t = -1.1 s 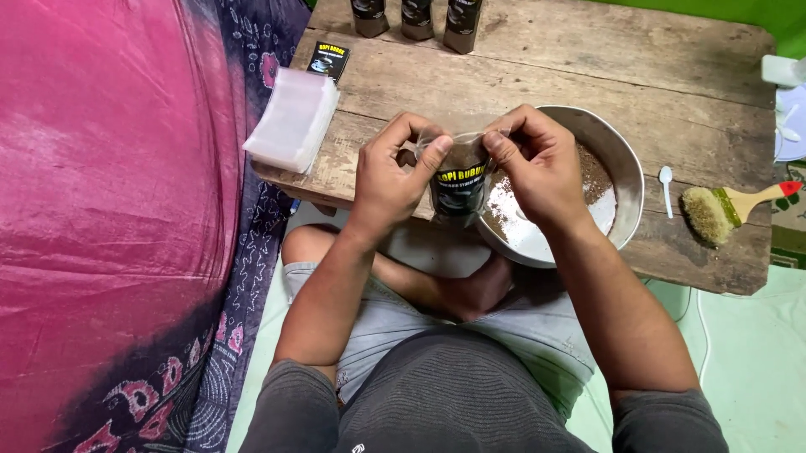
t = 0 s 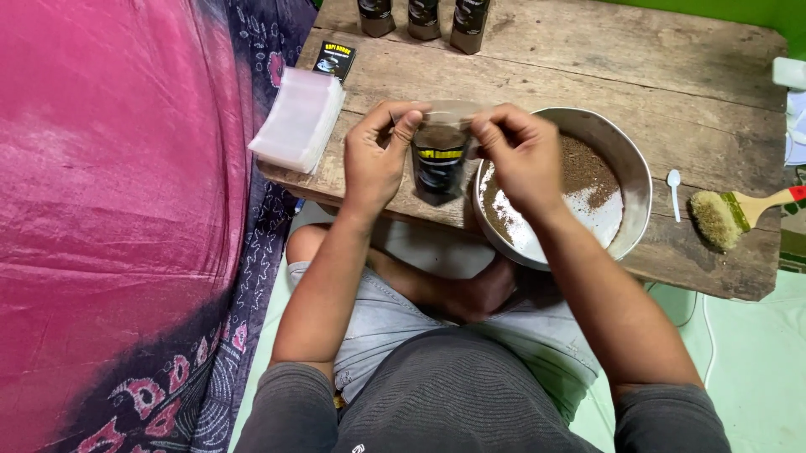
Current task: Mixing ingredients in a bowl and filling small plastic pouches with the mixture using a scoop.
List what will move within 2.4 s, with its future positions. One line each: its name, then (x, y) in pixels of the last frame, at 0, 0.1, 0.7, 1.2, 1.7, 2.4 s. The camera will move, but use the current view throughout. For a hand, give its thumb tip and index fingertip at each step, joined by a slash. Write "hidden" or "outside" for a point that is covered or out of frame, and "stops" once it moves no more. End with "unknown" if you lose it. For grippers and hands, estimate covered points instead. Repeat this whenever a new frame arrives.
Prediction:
clear coffee pouch with black label: (440, 156) (426, 153) (419, 158) (418, 158) (424, 159) (426, 159)
small white plastic spoon: hidden hidden hidden (538, 216) (550, 193) (424, 132)
left hand: (418, 110)/(431, 108) (411, 114)/(421, 103) (443, 180)/(396, 116) (443, 174)/(411, 130) (443, 180)/(410, 125) (443, 179)/(422, 118)
right hand: (471, 116)/(468, 124) (453, 133)/(451, 132) (444, 165)/(432, 132) (556, 226)/(556, 214) (563, 206)/(566, 199) (427, 114)/(438, 114)

